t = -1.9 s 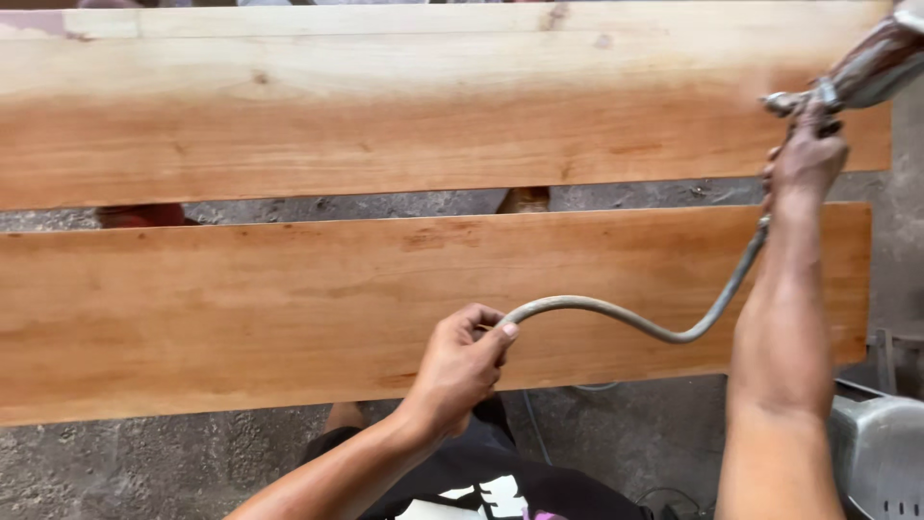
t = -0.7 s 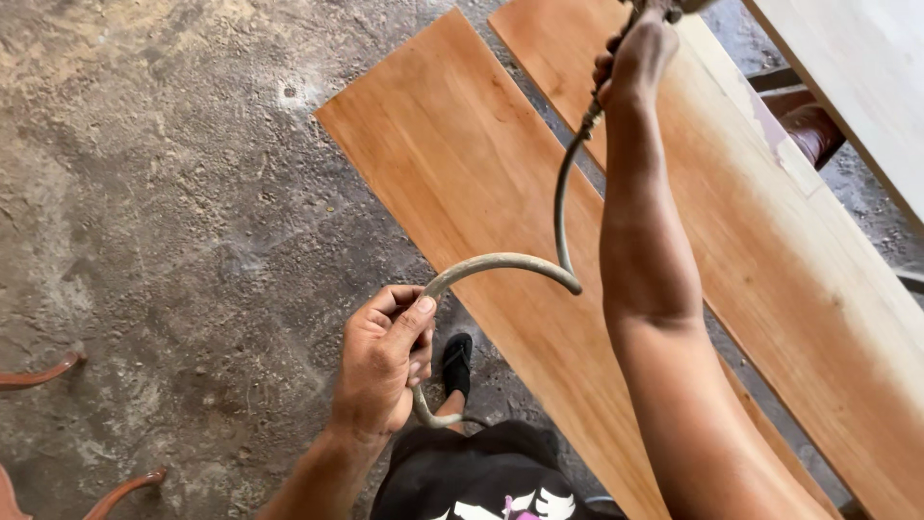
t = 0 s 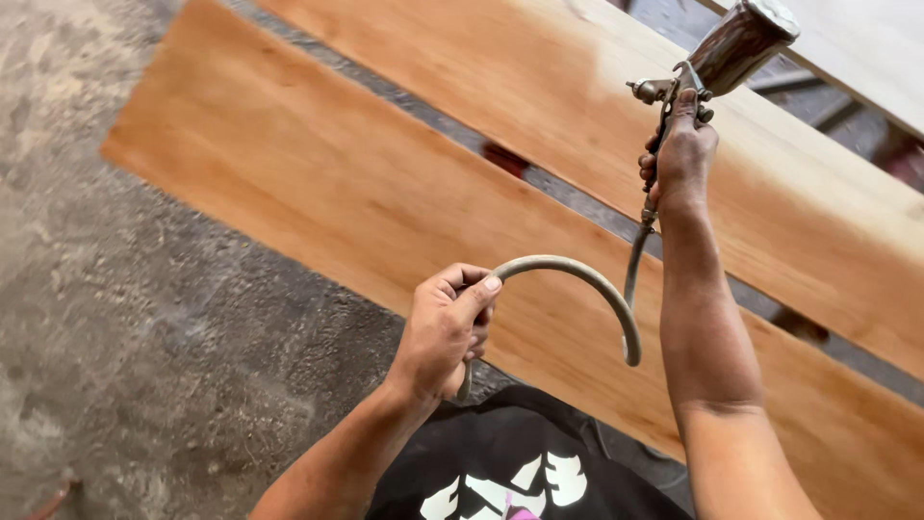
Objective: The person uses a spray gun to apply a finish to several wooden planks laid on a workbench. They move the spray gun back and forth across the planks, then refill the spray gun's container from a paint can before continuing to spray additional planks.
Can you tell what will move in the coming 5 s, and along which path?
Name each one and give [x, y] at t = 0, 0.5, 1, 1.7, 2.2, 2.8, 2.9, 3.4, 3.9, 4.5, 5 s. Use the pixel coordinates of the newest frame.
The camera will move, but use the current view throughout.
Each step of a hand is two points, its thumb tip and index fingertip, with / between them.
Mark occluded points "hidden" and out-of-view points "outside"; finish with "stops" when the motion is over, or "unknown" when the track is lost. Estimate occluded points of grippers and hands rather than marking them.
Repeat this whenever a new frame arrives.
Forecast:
metal spray gun with paint cup: [700, 78] outside outside outside [856, 131] outside outside outside [862, 78] outside outside
long grey air hose: [589, 274] outside outside outside [710, 345] [412, 205] [394, 191] [489, 195] [797, 334] outside outside
left hand: [494, 280]/[497, 287] [831, 422]/[823, 428] outside [885, 471]/[862, 468] [601, 327]/[596, 330] [324, 259]/[336, 269] [312, 253]/[323, 261] [408, 244]/[416, 261] [682, 328]/[678, 345] outside outside
right hand: [694, 87]/[670, 130] outside outside outside [846, 137]/[808, 170] outside outside outside [855, 81]/[817, 121] outside outside

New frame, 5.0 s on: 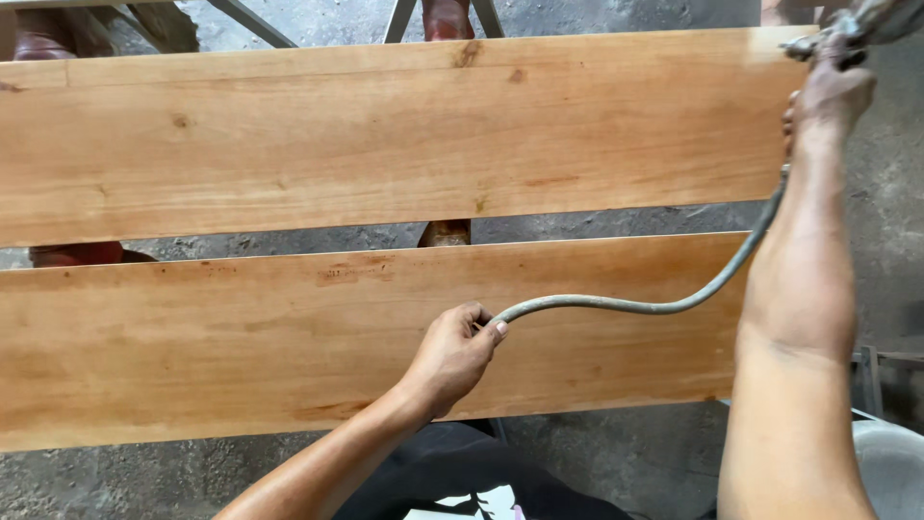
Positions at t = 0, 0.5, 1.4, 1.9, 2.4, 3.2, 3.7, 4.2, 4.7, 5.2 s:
metal spray gun with paint cup: [852, 32] [542, 28] outside outside [30, 121] [706, 131] [885, 180] [487, 199] outside outside
long grey air hose: [635, 306] [586, 342] outside outside outside [500, 404] [590, 393] [267, 443] outside outside
left hand: [506, 322]/[499, 340] [465, 349]/[458, 362] outside outside outside [381, 385]/[361, 392] [456, 408]/[433, 411] [168, 414]/[162, 427] outside outside

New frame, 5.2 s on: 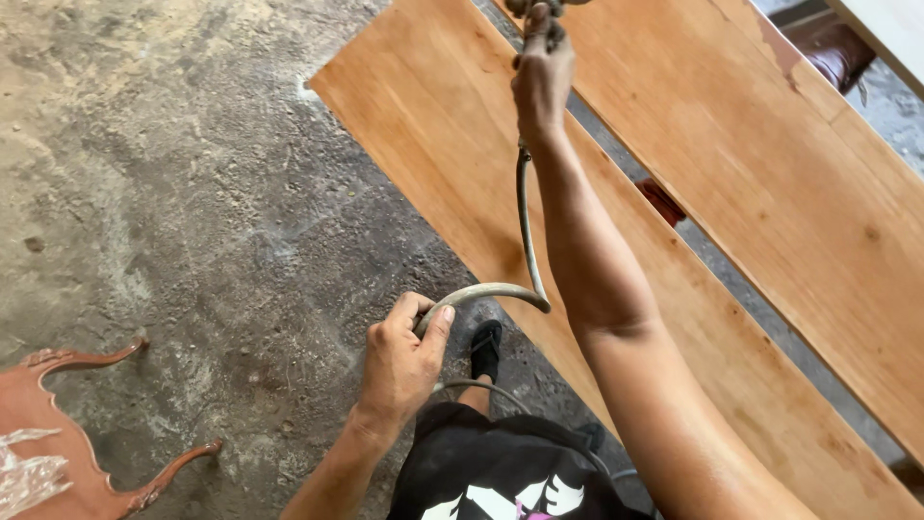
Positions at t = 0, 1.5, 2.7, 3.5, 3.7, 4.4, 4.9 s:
metal spray gun with paint cup: [540, 12] outside outside outside outside outside outside
long grey air hose: [517, 292] outside outside outside outside outside outside
left hand: [448, 307]/[440, 319] outside outside outside outside outside outside
right hand: [552, 2]/[529, 34] outside outside outside outside outside outside

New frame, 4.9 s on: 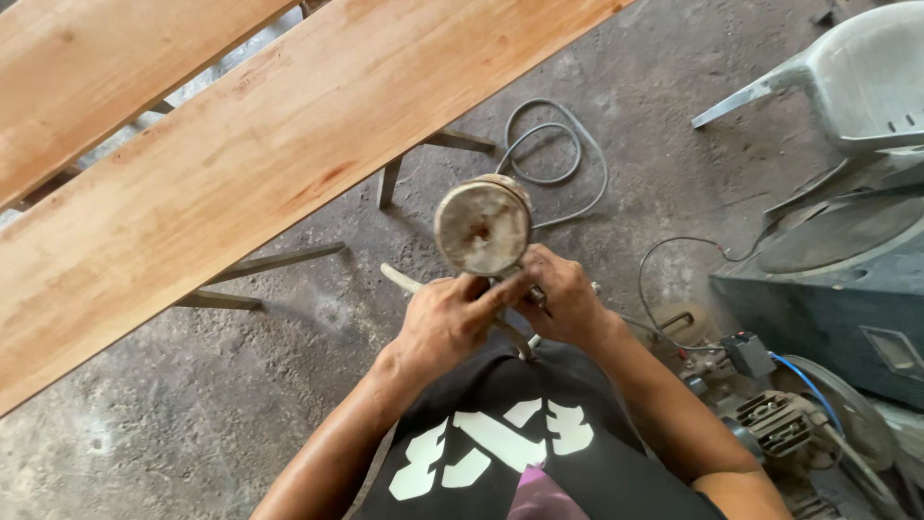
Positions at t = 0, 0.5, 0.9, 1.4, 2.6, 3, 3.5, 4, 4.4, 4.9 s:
metal spray gun with paint cup: [494, 246] [651, 130] [748, 77] [616, 153] [289, 342] [194, 399] [54, 485] [77, 461] [214, 389] [461, 305]
long grey air hose: [513, 337] [556, 318] [584, 285] [548, 309] [315, 476] outside outside outside outside [362, 466]
left hand: [496, 316]/[510, 281] [487, 322]/[482, 301] [519, 301]/[515, 286] [495, 310]/[488, 295] [281, 501]/[269, 494] outside outside outside outside [285, 447]/[280, 434]
right hand: [512, 291]/[517, 256] [636, 170]/[636, 179] [718, 108]/[715, 116] [597, 190]/[608, 186] [295, 376]/[304, 347] [208, 429]/[212, 400] [79, 506]/[71, 480] [98, 493]/[95, 468] [224, 428]/[237, 407] [440, 342]/[450, 333]

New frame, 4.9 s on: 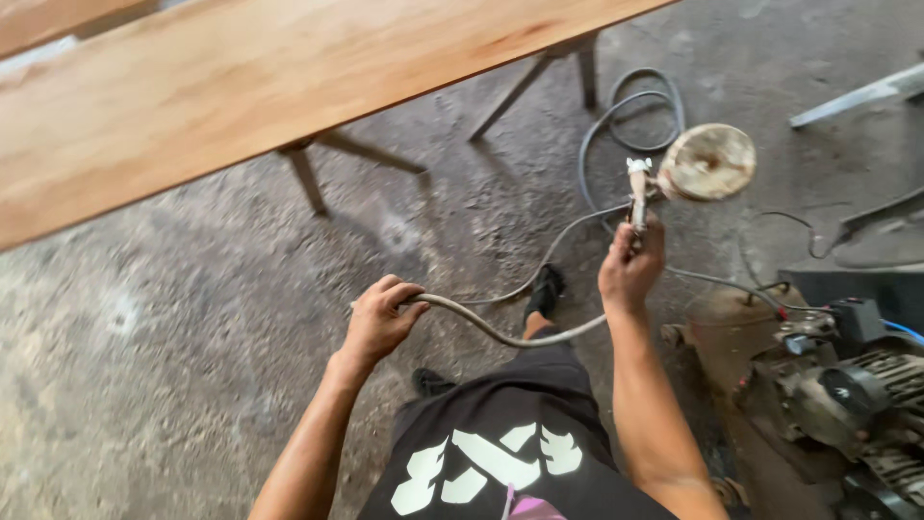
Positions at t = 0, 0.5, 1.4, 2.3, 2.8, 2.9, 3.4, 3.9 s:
metal spray gun with paint cup: [663, 183] outside outside outside outside outside outside outside
long grey air hose: [505, 339] [674, 249] outside outside outside outside outside outside
left hand: [427, 305]/[421, 292] [643, 216]/[638, 186] outside outside outside outside outside outside
right hand: [626, 221]/[631, 217] outside/[922, 241] outside outside outside outside outside outside

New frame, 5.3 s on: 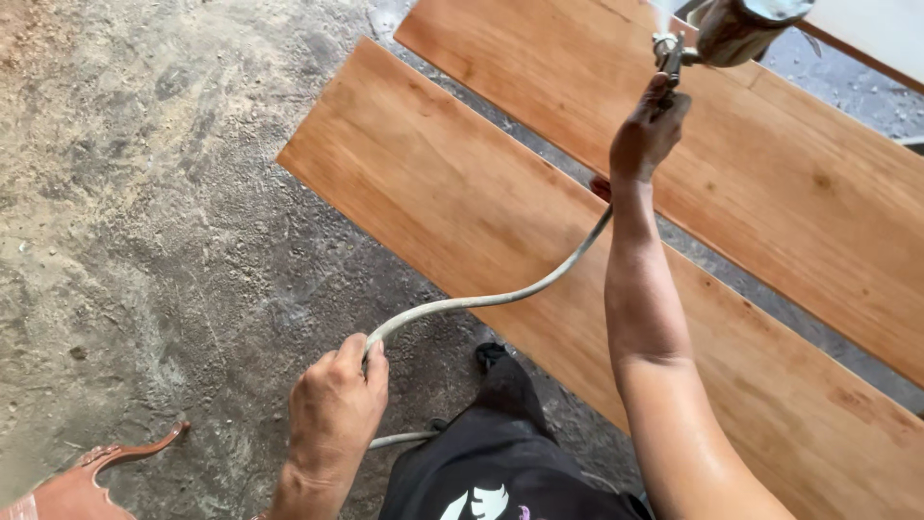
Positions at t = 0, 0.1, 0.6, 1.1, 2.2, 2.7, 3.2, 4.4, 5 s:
metal spray gun with paint cup: [696, 52] [658, 33] [700, 51] outside outside outside outside outside outside
long grey air hose: [498, 299] [481, 292] [515, 316] [714, 471] outside outside outside outside outside
left hand: [381, 349]/[367, 351] [368, 348]/[356, 352] [403, 371]/[390, 371] [579, 505]/[559, 497] outside outside outside outside outside
right hand: [663, 76]/[657, 103] [629, 59]/[627, 87] [668, 74]/[666, 97] outside/[909, 242] outside outside outside outside outside

